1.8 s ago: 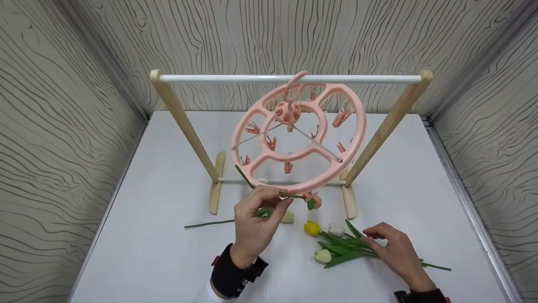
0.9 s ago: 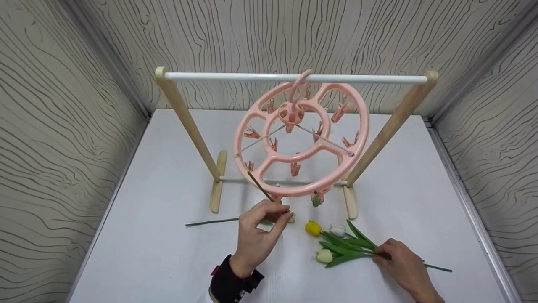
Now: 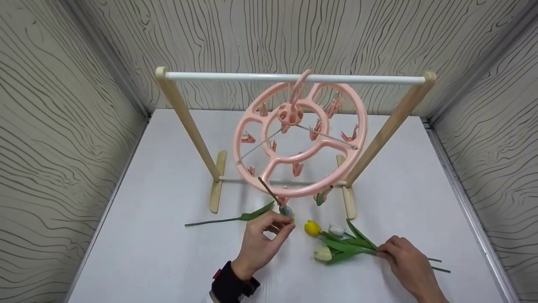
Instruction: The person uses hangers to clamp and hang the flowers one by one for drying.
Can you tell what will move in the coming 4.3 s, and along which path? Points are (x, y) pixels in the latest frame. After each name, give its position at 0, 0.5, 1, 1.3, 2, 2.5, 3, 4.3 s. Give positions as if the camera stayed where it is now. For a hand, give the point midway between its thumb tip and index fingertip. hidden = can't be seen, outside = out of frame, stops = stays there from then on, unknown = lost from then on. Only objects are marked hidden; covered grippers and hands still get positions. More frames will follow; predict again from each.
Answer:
cream tulip: (356, 252) (339, 246) (323, 247) (320, 244) (315, 240) (310, 240) (306, 240) (304, 241)
left hand: (300, 232) (314, 237) (324, 248) (325, 248) (320, 252) (314, 252) (324, 246) (328, 243)
right hand: (384, 261) (365, 252) (341, 250) (332, 247) (336, 244) (348, 239) (343, 236) (336, 233)

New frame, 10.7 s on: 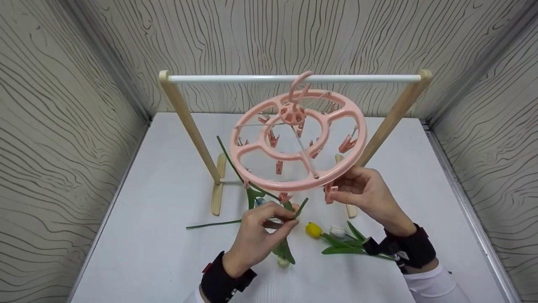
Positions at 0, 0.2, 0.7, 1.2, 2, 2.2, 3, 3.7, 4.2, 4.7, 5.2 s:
cream tulip: (285, 236) (286, 234) (286, 224) (285, 217) (287, 210) (285, 211) (291, 206) (303, 196) (308, 193) (320, 186) (320, 186)
left hand: (302, 229) (301, 226) (297, 216) (290, 210) (288, 205) (288, 205) (288, 200) (287, 212) (287, 217) (289, 228) (293, 237)
right hand: (337, 192) (332, 193) (320, 196) (310, 200) (304, 198) (301, 200) (305, 199) (315, 193) (328, 193) (357, 218) (372, 247)

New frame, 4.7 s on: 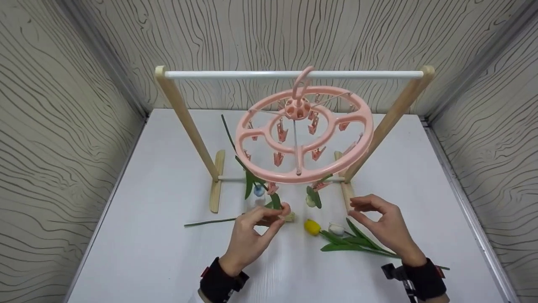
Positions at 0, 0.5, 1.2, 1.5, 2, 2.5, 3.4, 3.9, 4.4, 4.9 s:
yellow tulip: (345, 243) (345, 243) (346, 244) (345, 247) (341, 249) (328, 251) (308, 247) (303, 246) (297, 244) (295, 243)
left hand: (290, 225) (293, 235) (294, 241) (294, 241) (297, 242) (310, 250) (321, 251) (321, 255) (312, 251) (307, 250)
right hand: (357, 215) (371, 243) (377, 263) (378, 263) (375, 260) (358, 258) (329, 253) (327, 253) (342, 245) (348, 241)

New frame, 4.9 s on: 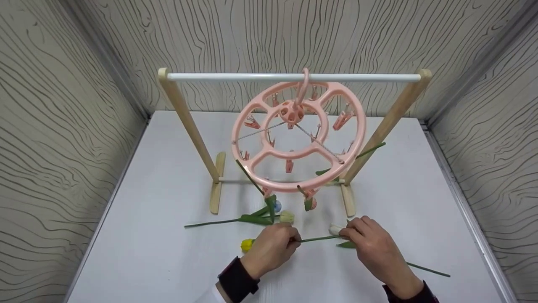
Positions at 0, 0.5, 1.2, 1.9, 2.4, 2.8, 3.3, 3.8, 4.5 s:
cream tulip: (344, 164) (344, 164) (344, 164) (344, 164) (344, 164) (344, 164) (342, 155) (340, 151) (343, 173)
left hand: (306, 251) (320, 246) (323, 245) (324, 241) (316, 233) (313, 229) stops
right hand: (347, 242) (339, 239) (338, 239) (348, 225) (372, 175) (364, 152) (360, 149) (358, 149) (357, 169)

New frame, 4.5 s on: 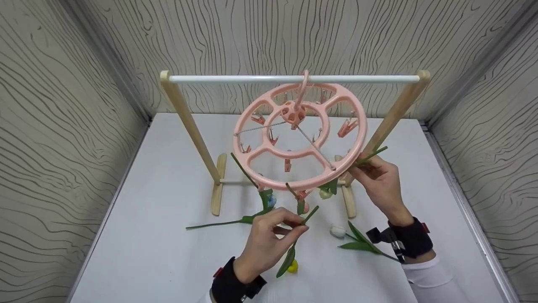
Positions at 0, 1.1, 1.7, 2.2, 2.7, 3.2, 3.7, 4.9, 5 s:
pink round clip hanger: (299, 136) hidden (303, 136) (305, 136) (305, 138) (305, 138) (306, 138) (309, 145) (309, 145)
cream tulip: (342, 173) (313, 193) stops
yellow tulip: (294, 242) (291, 242) (293, 241) (293, 242) (292, 242) (292, 241) (294, 240) (300, 216) (300, 214)
left hand: (312, 233) (309, 233) (310, 234) (310, 234) (310, 234) (310, 234) (312, 232) (312, 207) (312, 206)

